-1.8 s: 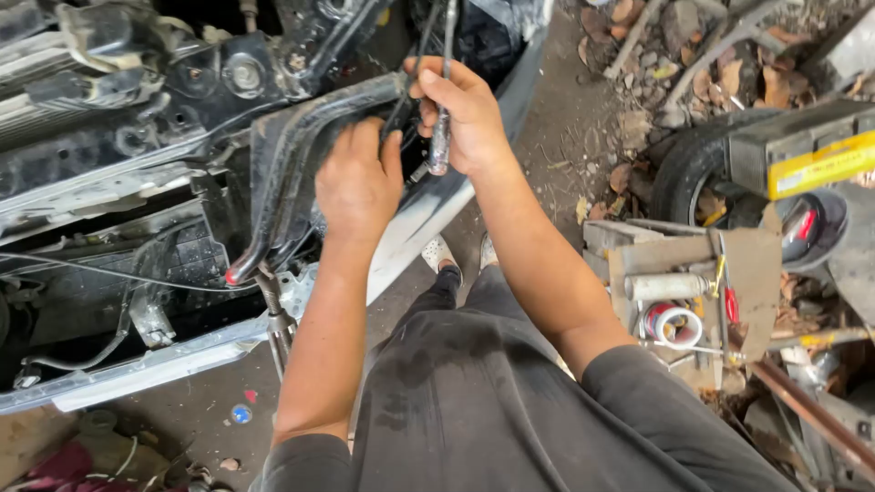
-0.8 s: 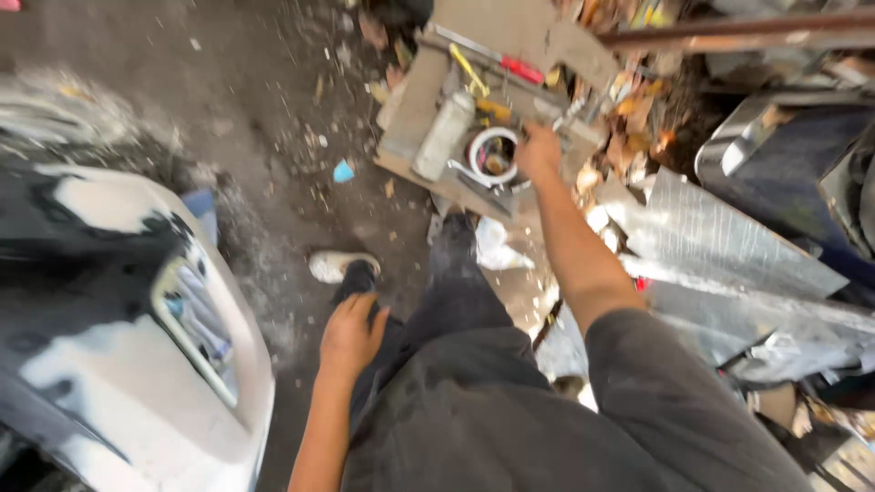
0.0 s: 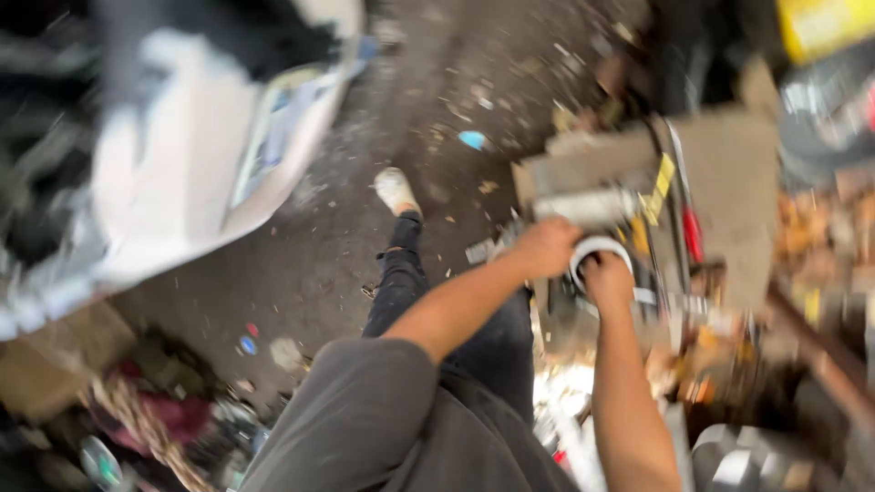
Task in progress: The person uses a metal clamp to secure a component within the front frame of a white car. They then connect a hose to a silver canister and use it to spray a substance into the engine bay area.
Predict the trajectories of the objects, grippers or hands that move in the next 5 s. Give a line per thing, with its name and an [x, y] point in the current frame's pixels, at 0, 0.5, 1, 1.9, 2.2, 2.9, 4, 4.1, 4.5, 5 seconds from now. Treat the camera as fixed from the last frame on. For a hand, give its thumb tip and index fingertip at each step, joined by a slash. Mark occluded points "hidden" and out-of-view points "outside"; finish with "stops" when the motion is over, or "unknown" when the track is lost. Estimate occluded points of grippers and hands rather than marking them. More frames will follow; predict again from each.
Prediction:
silver gas canister with brass torch head: [591, 208] [595, 235] [463, 356] outside outside outside outside outside outside outside
small pink lighter: hidden [631, 314] [512, 271] [146, 141] [159, 121] [167, 125] [185, 80] [185, 79] [193, 82] [188, 114]
left hand: [575, 252]/[574, 242] [601, 238]/[603, 210] [500, 357]/[499, 296] [95, 352]/[75, 332] [119, 327]/[111, 314] [145, 306]/[138, 289] [259, 84]/[244, 71] [264, 89]/[242, 69] [291, 112]/[270, 89] [250, 100]/[263, 90]
right hand: [589, 258]/[591, 251] [627, 313]/[647, 294] [568, 347]/[578, 329] [40, 33]/[98, 36] [97, 36]/[123, 3] [105, 35]/[149, 35] outside/[146, 8] outside/[149, 12] [139, 4]/[158, 13] [143, 38]/[157, 37]

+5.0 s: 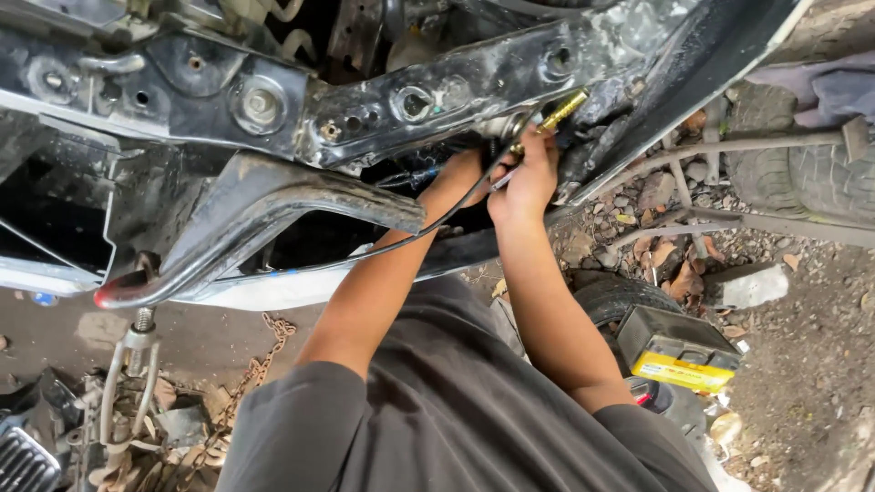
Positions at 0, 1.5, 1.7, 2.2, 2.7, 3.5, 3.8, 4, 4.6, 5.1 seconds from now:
silver gas canister with brass torch head: [503, 131] [312, 179] stops
steel turnbuckle: [130, 390] [66, 363] [78, 372] [94, 400] [102, 381] [79, 370] [86, 366] [83, 372] [95, 365] [98, 373]
small pink lighter: [503, 179] [226, 358] [218, 342] [177, 345] [169, 361] [238, 291] [283, 326] [265, 286] [276, 234] [269, 208]
left hand: [503, 172]/[501, 163] [127, 325]/[119, 327] [130, 336]/[111, 341] [108, 362]/[173, 368] [147, 353]/[120, 341] [137, 368]/[122, 350] [138, 364]/[115, 347] [133, 366]/[107, 350] [155, 346]/[119, 354] [153, 349]/[123, 359]
right hand: [532, 126]/[533, 127] [159, 347]/[160, 332] [151, 327]/[157, 307] [128, 331]/[127, 315] [103, 318]/[113, 325] [219, 229]/[218, 233] [263, 273]/[259, 291] [244, 239]/[225, 220] [234, 184]/[229, 190] [243, 147]/[236, 149]

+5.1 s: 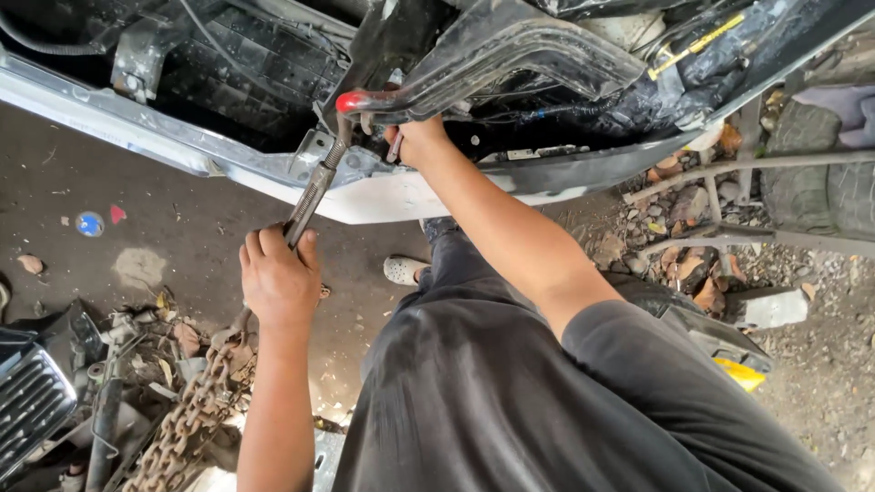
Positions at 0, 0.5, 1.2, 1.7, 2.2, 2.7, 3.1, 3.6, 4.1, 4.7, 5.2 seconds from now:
steel turnbuckle: [301, 215] [283, 226] [291, 206] [272, 224] [288, 209] [279, 206] [319, 210] [360, 186] [373, 194] [331, 203] [345, 198]
small pink lighter: [395, 146] [424, 183] [386, 196] [317, 270] [375, 251] hidden hidden hidden hidden hidden [373, 227]
left hand: [312, 226]/[283, 230] [278, 220]/[295, 246] [273, 230]/[258, 215] [286, 257]/[294, 250] [275, 227]/[262, 232] [289, 228]/[259, 203] [330, 243]/[319, 224] [399, 214]/[369, 192] [373, 191]/[361, 187] [348, 217]/[318, 198] [338, 217]/[327, 216]
right hand: [394, 85]/[386, 85] [410, 129]/[398, 134] [364, 216]/[349, 186] [269, 211]/[277, 204] [319, 217]/[309, 205] [307, 227]/[269, 198] [326, 198]/[318, 205] [380, 202]/[393, 191] [383, 206]/[361, 188] [342, 225]/[297, 177] [354, 191]/[345, 168]

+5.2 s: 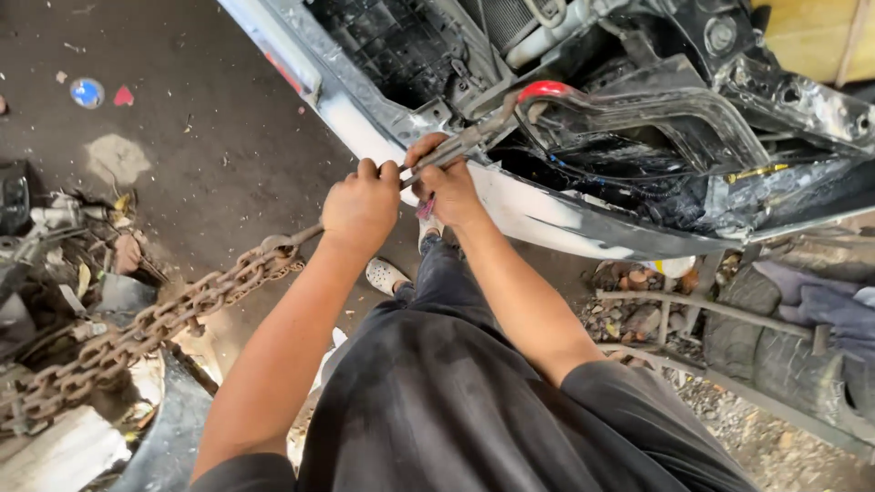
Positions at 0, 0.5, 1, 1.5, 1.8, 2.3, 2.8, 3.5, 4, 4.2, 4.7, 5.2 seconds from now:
steel turnbuckle: [410, 174] [393, 167] [393, 159] [386, 142] [384, 149] [378, 157] [380, 161] [392, 142] [380, 150] [371, 147] [400, 147] [393, 143]
small pink lighter: [425, 208] [422, 216] [411, 198] [427, 199] [413, 189] [401, 211] [413, 198] [431, 180] [400, 206] [409, 195] [419, 180] [409, 211]
left hand: [392, 188]/[383, 183] [399, 202]/[382, 191] [359, 187]/[347, 167] [366, 184]/[353, 155] [370, 175]/[351, 153] [373, 198]/[364, 196] [352, 184]/[342, 165] [389, 178]/[366, 132] [372, 160]/[363, 165] [379, 161]/[365, 177] [368, 164]/[364, 148] [377, 185]/[369, 154]
right hand: [428, 170]/[423, 149] [424, 155]/[412, 148] [403, 134]/[386, 144] [405, 158]/[386, 126] [391, 166]/[376, 136] [374, 146]/[365, 156] [369, 153]/[356, 148] [409, 155]/[390, 114] [378, 144]/[389, 150] [391, 121]/[390, 133] [395, 135]/[382, 129] [381, 135]/[373, 136]

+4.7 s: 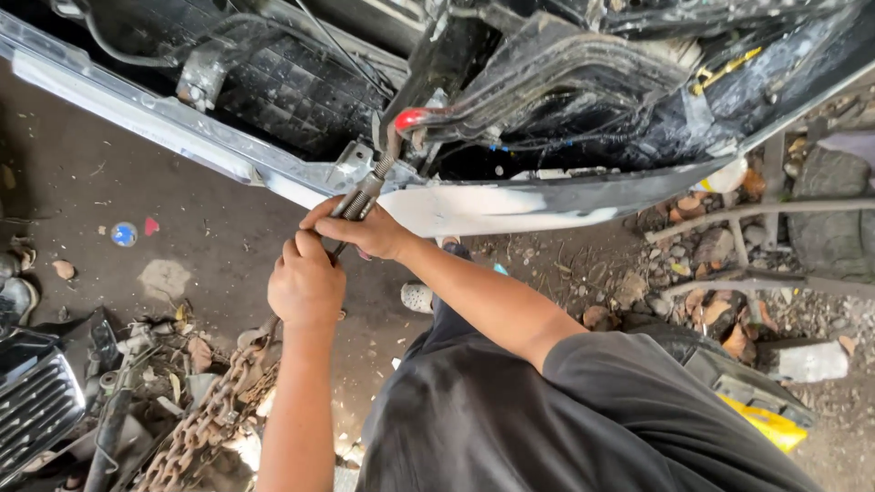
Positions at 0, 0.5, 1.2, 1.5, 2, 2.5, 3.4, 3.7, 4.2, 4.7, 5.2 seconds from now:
silver gas canister with brass torch head: [681, 57] [681, 57] [681, 57] [681, 57] [681, 57] [681, 57] [681, 57] [681, 57] [738, 63] [720, 78] [681, 84]
steel turnbuckle: [339, 225] [331, 225] [340, 217] [333, 244] [337, 238] [343, 243] [336, 220] [337, 257] stops
small pink lighter: [364, 253] [369, 282] [376, 280] [378, 279] [366, 299] [370, 263] [471, 284] [633, 166] [686, 191] [702, 147] [690, 145]
left hand: [320, 252]/[306, 243] [332, 271]/[314, 245] [323, 270]/[316, 233] [346, 273]/[313, 252] [349, 274]/[334, 272] [336, 273]/[306, 246] [334, 269]/[313, 259] [410, 260]/[382, 257] [652, 79]/[671, 58] [637, 94]/[655, 78] [622, 94]/[647, 62]
right hand: [320, 226]/[309, 223] [309, 230]/[307, 231] [323, 214]/[316, 231] [340, 252]/[323, 231] [324, 242]/[334, 240] [339, 233]/[319, 219] [423, 228]/[425, 231] [668, 108]/[663, 120] [696, 183]/[685, 147] [685, 152]/[690, 114] [669, 129]/[683, 86]

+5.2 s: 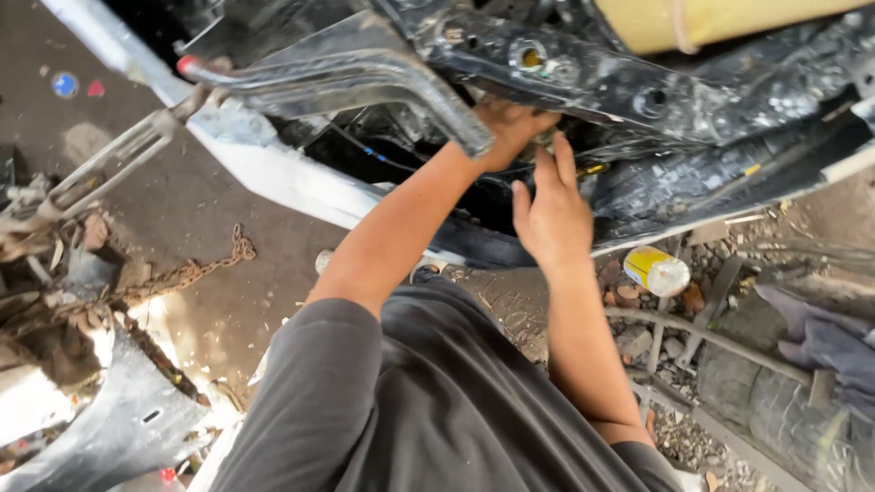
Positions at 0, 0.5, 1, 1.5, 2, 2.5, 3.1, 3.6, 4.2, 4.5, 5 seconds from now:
silver gas canister with brass torch head: [536, 141] [492, 113] [516, 170] [514, 212] [401, 290] [401, 298] [407, 289] [377, 283] [360, 292] [360, 292] [360, 274]
small pink lighter: [537, 211] [525, 204] [545, 237] hidden hidden hidden hidden [456, 313] [452, 215] [447, 213] [447, 237]
left hand: [523, 135]/[557, 111] [483, 118]/[496, 89] [505, 181]/[538, 137] [534, 231]/[572, 205] [436, 309]/[441, 254] [436, 305]/[436, 248] [433, 302]/[430, 243] [404, 293]/[394, 233] [393, 302]/[388, 240] [393, 301]/[388, 239] [397, 287]/[378, 228]
right hand: [517, 186]/[542, 144] [514, 213]/[523, 193] [519, 233]/[528, 218] [588, 274]/[584, 265] [483, 293]/[482, 299] [471, 290]/[479, 295] [478, 283]/[475, 290] [461, 313]/[462, 281] [469, 179]/[444, 202] [459, 183]/[438, 200] [432, 227]/[431, 236]

